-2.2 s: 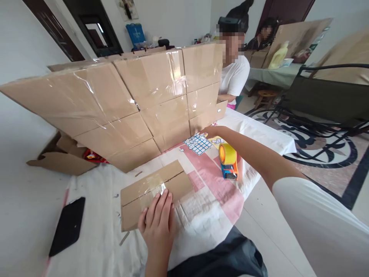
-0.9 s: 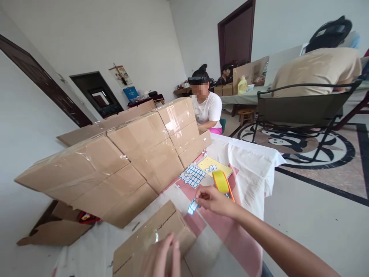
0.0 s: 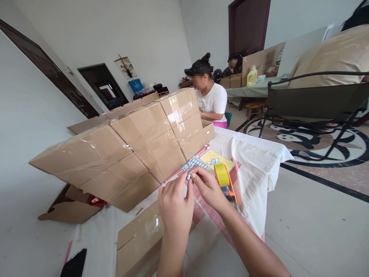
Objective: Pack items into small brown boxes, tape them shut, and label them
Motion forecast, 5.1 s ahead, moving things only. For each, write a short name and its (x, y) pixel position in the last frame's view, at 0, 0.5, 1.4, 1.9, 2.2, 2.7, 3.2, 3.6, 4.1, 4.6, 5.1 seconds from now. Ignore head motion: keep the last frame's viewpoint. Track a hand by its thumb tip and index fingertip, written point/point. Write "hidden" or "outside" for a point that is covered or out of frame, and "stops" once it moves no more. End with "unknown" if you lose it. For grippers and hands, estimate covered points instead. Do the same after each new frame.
small brown cardboard box: (140, 240) (140, 240) (140, 240) (140, 240) (140, 240) (140, 240) (140, 240) (140, 240) (158, 225) (158, 224) (157, 222)
small strip of blue-edged labels: (189, 175) (193, 176) (196, 180) (192, 167) (199, 167) hidden hidden hidden hidden hidden hidden
small white label sticker: hidden hidden (188, 179) (172, 184) (170, 194) (172, 197) (186, 204) (189, 213) (184, 212) (180, 216) (179, 215)
left hand: (189, 181)/(188, 174) (192, 181)/(191, 176) (189, 179)/(189, 181) (170, 187)/(171, 187) (169, 197)/(170, 197) (169, 202)/(171, 200) (185, 211)/(184, 203) (177, 225)/(174, 216) (140, 223)/(134, 214) stops
right hand: (192, 173)/(190, 180) (196, 176)/(192, 180) (199, 179)/(199, 183) (194, 167)/(195, 171) (194, 167)/(196, 165) (188, 173)/(190, 174) (190, 204)/(189, 210) (193, 209)/(191, 216) (186, 209)/(182, 214) (181, 216)/(182, 218) (183, 222)/(177, 218)

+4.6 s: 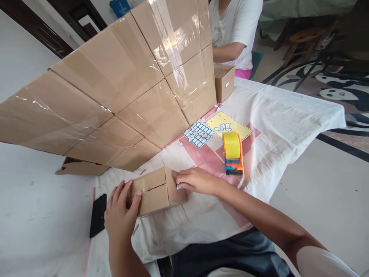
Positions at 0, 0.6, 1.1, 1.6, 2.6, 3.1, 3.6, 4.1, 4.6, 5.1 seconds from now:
small brown cardboard box: (155, 192) (153, 191) (153, 192) (152, 192) outside (242, 94) (189, 113) stops
small brown cardboard box: (81, 168) (81, 168) (81, 168) (81, 168) (81, 168) (81, 168) (81, 168) (70, 161) (54, 203) (143, 210)
red snack packet: (103, 162) (103, 162) (103, 162) (103, 162) (103, 162) (103, 162) (103, 162) (97, 160) (140, 204) (131, 210)
small white label sticker: (178, 186) (177, 185) (179, 185) (263, 105) stops
left hand: (136, 190)/(132, 181) (137, 190)/(132, 180) (137, 190)/(132, 180) (137, 191)/(132, 180) (171, 201)/(171, 199) (169, 201)/(170, 199) (81, 191)/(72, 188) (74, 164)/(71, 163) (40, 244)/(37, 241) (90, 248)/(86, 263)
right hand: (178, 187)/(180, 188) (181, 192)/(175, 187) (186, 203)/(176, 184) (186, 211)/(177, 187) outside (251, 109)/(273, 84) (133, 175)/(132, 174) (94, 176)/(92, 166) (133, 196)/(136, 184) unknown

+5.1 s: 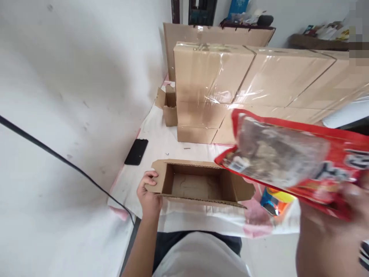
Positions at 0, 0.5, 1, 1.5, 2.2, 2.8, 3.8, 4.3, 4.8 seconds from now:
small brown cardboard box: (199, 183) (208, 197) (206, 199) (208, 200) (212, 188) (211, 201) (212, 199) (209, 192) (214, 198)
orange and blue tape dispenser with yellow roll: (277, 202) (277, 202) (277, 202) (277, 202) (277, 202) (277, 202) (277, 202) (285, 203) (278, 217)
red snack packet: (198, 178) (206, 182) (204, 195) (208, 193) (208, 193) (208, 193) hidden hidden hidden
left hand: (161, 181)/(154, 188) (173, 187)/(168, 193) (172, 191)/(168, 196) (173, 204)/(163, 186) (185, 202)/(177, 181) (198, 224)/(201, 213) (212, 206)/(212, 189) (214, 201)/(213, 184) (225, 204)/(220, 178)

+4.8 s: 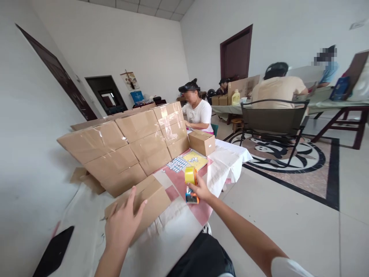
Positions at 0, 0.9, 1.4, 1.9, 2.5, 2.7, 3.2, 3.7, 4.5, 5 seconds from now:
orange and blue tape dispenser with yellow roll: (190, 181) (171, 210) (183, 195) (222, 224) (197, 243) (192, 244) (193, 172) stops
piece of clear tape: hidden hidden (179, 223) hidden hidden hidden (150, 223) (132, 228) (129, 204) (135, 193)
left hand: (143, 200)/(133, 187) (169, 223)/(173, 231) (180, 228)/(183, 237) (140, 241)/(141, 238) (176, 225)/(165, 204) (174, 222)/(159, 204) (153, 221)/(147, 213) (145, 236)/(139, 223) (125, 205)/(117, 191) (133, 210)/(134, 197)

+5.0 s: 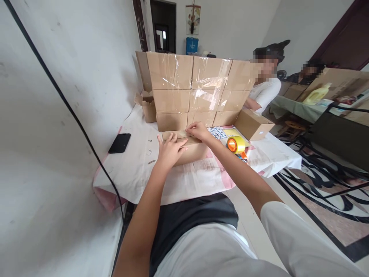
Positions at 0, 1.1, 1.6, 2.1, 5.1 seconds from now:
small brown cardboard box: (183, 146) (183, 139) stops
left hand: (186, 147)/(187, 139) (179, 147)/(187, 138) (174, 148)/(182, 136) (196, 125)/(197, 126) (165, 121)/(163, 129)
right hand: (186, 131)/(187, 132) (231, 129)/(236, 131) (233, 139)/(233, 137) (238, 125)/(238, 124) unknown

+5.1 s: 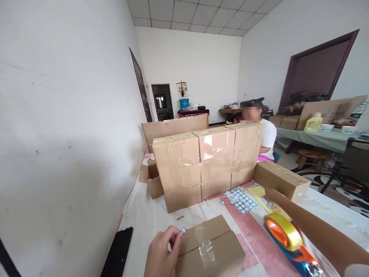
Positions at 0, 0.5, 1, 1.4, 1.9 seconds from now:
small white label sticker: (183, 231) (219, 219) (267, 256) outside (256, 245)
left hand: (182, 232)/(180, 243) (222, 222)/(217, 228) (271, 265)/(264, 262) outside (236, 258)/(228, 248)

